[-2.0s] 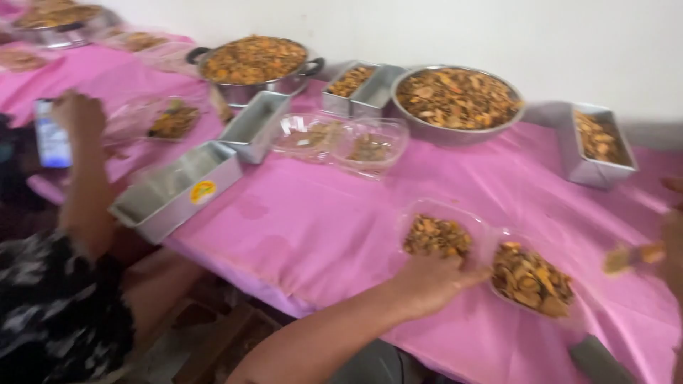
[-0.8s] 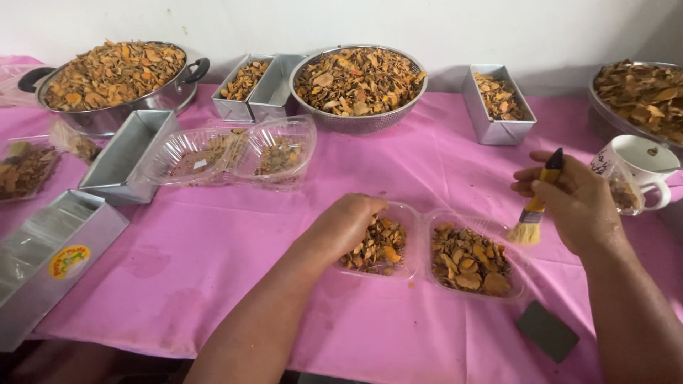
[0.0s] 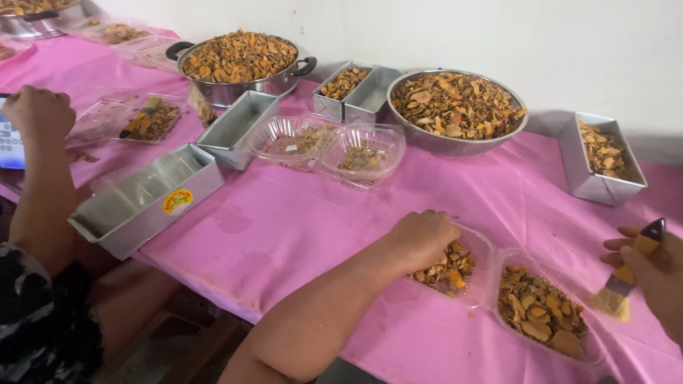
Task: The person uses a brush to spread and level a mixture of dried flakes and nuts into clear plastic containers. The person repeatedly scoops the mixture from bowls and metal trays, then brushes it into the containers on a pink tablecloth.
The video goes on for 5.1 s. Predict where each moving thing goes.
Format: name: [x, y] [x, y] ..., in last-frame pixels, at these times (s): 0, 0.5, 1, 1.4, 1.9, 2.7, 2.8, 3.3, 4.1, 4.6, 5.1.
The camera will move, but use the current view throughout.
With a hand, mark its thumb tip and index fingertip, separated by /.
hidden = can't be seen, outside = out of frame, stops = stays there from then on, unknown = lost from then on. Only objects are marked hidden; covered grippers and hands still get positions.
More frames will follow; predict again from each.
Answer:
yellow-handled paintbrush: [631, 269] [627, 262] [623, 263] [623, 264] [628, 273] [636, 261] [630, 259] [613, 253] [581, 250] [545, 286] [540, 272]
clear clamshell container full of dried flakes: [495, 283] [495, 283] [495, 283] [495, 283] [495, 283] [495, 283] [495, 283] [495, 283] [495, 283] [495, 283] [503, 243]
clear clamshell container with white sticker: [323, 146] [323, 146] [323, 146] [323, 146] [323, 146] [323, 146] [323, 146] [323, 146] [325, 150] [327, 131] [333, 247]
left hand: [440, 256]/[447, 249] [441, 262]/[455, 269] [444, 258]/[482, 264] [434, 257]/[481, 258] [437, 255]/[473, 239] [437, 261]/[462, 249] [427, 232]/[459, 223] [303, 175]/[321, 153] [319, 178]/[333, 174] [294, 146]/[315, 141] [303, 278]/[338, 259]
right hand: [629, 251]/[621, 234] [617, 246]/[612, 232] [616, 241]/[610, 229] [618, 242]/[612, 231] [625, 254]/[621, 240] [642, 247]/[641, 231] [633, 251]/[634, 230] [606, 247]/[607, 227] [568, 252]/[569, 236] [507, 286]/[495, 271] [502, 264]/[489, 254]

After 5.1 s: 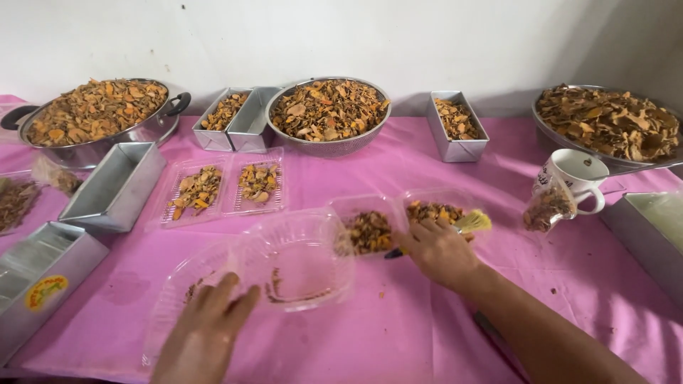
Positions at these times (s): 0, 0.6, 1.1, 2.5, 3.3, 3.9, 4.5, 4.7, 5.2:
yellow-handled paintbrush: [440, 236] [484, 212] [511, 207] [517, 208] [500, 199] [491, 200] [492, 189] [486, 190] [508, 185]
clear clamshell container full of dried flakes: [400, 222] [419, 203] [415, 207] stops
clear clamshell container with white sticker: [245, 279] [320, 299] [369, 297] [376, 291] stops
small orange dried flake: hidden hidden hidden hidden hidden hidden [413, 184] [422, 184] [421, 224]
left hand: [224, 322]/[255, 289] [322, 333]/[334, 319] [373, 345]/[386, 321] [437, 214]/[442, 218] [421, 195]/[440, 185] [419, 193]/[422, 174] [413, 185]/[407, 173] [419, 185]/[412, 175] [423, 226]/[424, 219]
right hand: [410, 239]/[397, 234] [453, 212]/[445, 191] [477, 200]/[473, 182] [480, 200]/[478, 190] [476, 195]/[478, 189] [475, 196]/[478, 185] [487, 184]/[483, 179] [484, 189]/[486, 187] [505, 175]/[504, 177]

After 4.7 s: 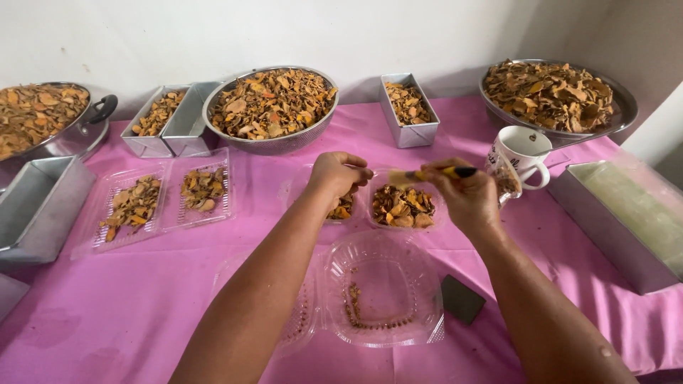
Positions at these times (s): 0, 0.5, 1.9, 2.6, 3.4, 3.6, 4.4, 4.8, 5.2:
yellow-handled paintbrush: [430, 174] [451, 167] [430, 174] [429, 177] [430, 177] [401, 197] [445, 166] [454, 166] [453, 164]
small orange dried flake: [371, 173] [370, 216] [359, 291] stops
oblong orange dried flake: hidden hidden hidden hidden [326, 191] [335, 211] [373, 298] [376, 305] [376, 305]
left hand: [368, 174]/[362, 164] [372, 218]/[373, 210] [315, 184]/[320, 193] [317, 192]/[325, 186] [330, 195]/[326, 185] [343, 202]/[337, 190] [360, 288]/[359, 291] [372, 213]/[378, 219] [387, 199]/[392, 198]
right hand: [428, 174]/[430, 171] [447, 157]/[447, 159] [426, 169]/[427, 168] [426, 172]/[426, 170] [421, 176]/[424, 170] [402, 199]/[399, 193] [459, 152]/[458, 158] [463, 151]/[462, 157] [457, 151]/[457, 157]

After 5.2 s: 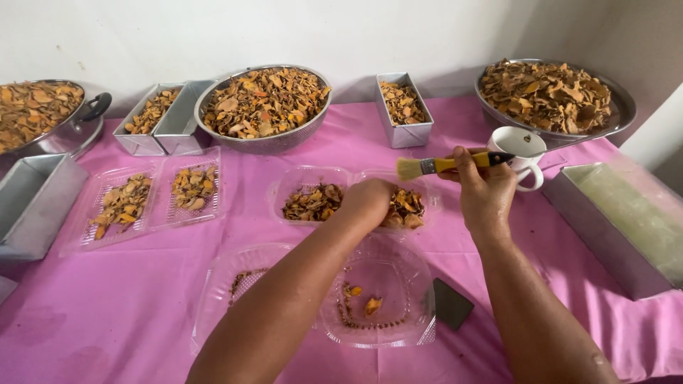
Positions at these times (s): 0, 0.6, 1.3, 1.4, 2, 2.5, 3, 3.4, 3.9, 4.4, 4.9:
yellow-handled paintbrush: [456, 163] [420, 179] [440, 174] [435, 175] [452, 169] [442, 172] [440, 174] [438, 175] [441, 172] [456, 168] [453, 169]
pale orange dried flake: hidden [352, 172] [359, 252] [359, 269] [349, 279] stops
left hand: [389, 198]/[394, 197] [365, 181]/[358, 163] [353, 253]/[360, 243] [356, 270]/[361, 268] [391, 204]/[394, 210] [384, 199]/[381, 204] [399, 199]/[386, 201] [396, 218]/[374, 192] [385, 211]/[383, 197] [383, 199]/[376, 187] [378, 189]/[374, 178]
right hand: [460, 150]/[460, 157] [418, 173]/[418, 173] [441, 162]/[441, 163] [435, 167]/[436, 167] [452, 158]/[453, 161] [444, 162]/[446, 164] [439, 162]/[443, 164] [437, 162]/[441, 164] [440, 160]/[444, 163] [465, 153]/[463, 161] [474, 154]/[469, 158]

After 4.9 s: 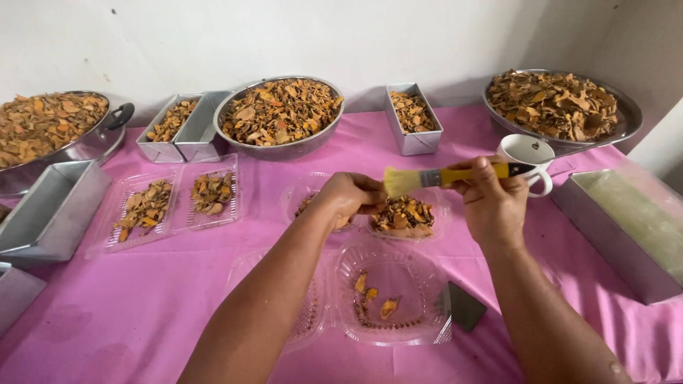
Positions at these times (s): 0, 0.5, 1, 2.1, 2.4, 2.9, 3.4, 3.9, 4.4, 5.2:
yellow-handled paintbrush: [459, 175] [449, 176] [460, 174] [459, 172] [447, 175] [445, 176] [459, 175] [464, 173] [456, 176] [458, 178]
golden dried flake: [384, 196] [381, 191] [369, 295] stops
broad orange-brown dried flake: hidden hidden hidden hidden [380, 188] [373, 198] [362, 298] stops
left hand: [385, 195]/[381, 184] [386, 188]/[383, 180] [368, 310]/[365, 300] [390, 216]/[394, 214] [389, 199]/[388, 194] [375, 197]/[374, 195] [370, 268]/[370, 268] [401, 222]/[403, 214] [397, 205]/[394, 208] [389, 200]/[388, 200]
right hand: [479, 160]/[474, 165] [469, 164]/[470, 168] [475, 158]/[476, 163] [465, 156]/[465, 159] [449, 164]/[449, 165] [455, 155]/[459, 165] [472, 160]/[472, 166] [464, 162]/[465, 165] [459, 164]/[459, 168] [457, 165]/[457, 167]

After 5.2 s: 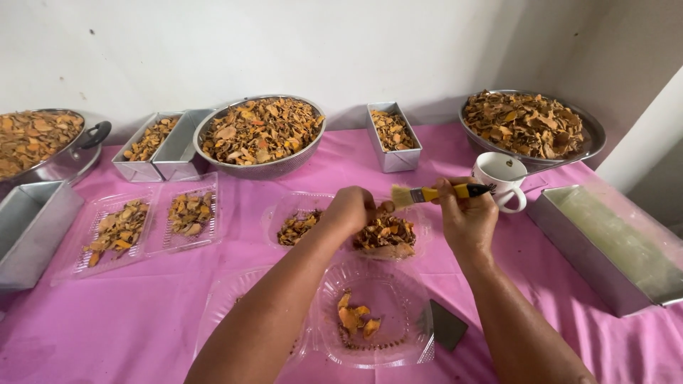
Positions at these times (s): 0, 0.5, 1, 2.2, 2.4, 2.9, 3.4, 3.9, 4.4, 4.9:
yellow-handled paintbrush: [442, 193] [450, 180] [432, 190] [433, 199] [432, 198] [430, 198] [430, 199] [428, 200] [403, 205] [395, 213]
round tan dried flake: [386, 207] [381, 202] [370, 187] [356, 302] stops
small brown dried flake: hidden hidden hidden hidden hidden hidden hidden [308, 205] [334, 214] [338, 210]
left hand: [376, 215]/[375, 215] [376, 217]/[375, 213] [367, 201]/[366, 199] [320, 229]/[323, 224] [322, 239]/[314, 222] [303, 243]/[305, 224] [306, 213]/[312, 205] [310, 209]/[305, 204] [335, 220]/[336, 212] [340, 213]/[339, 202]
right hand: [440, 181]/[440, 183] [456, 178]/[454, 180] [448, 174]/[449, 181] [440, 181]/[439, 189] [439, 180]/[438, 186] [437, 181]/[436, 187] [435, 181]/[433, 189] [433, 181]/[430, 190] [402, 204]/[399, 201] [389, 215]/[390, 207]

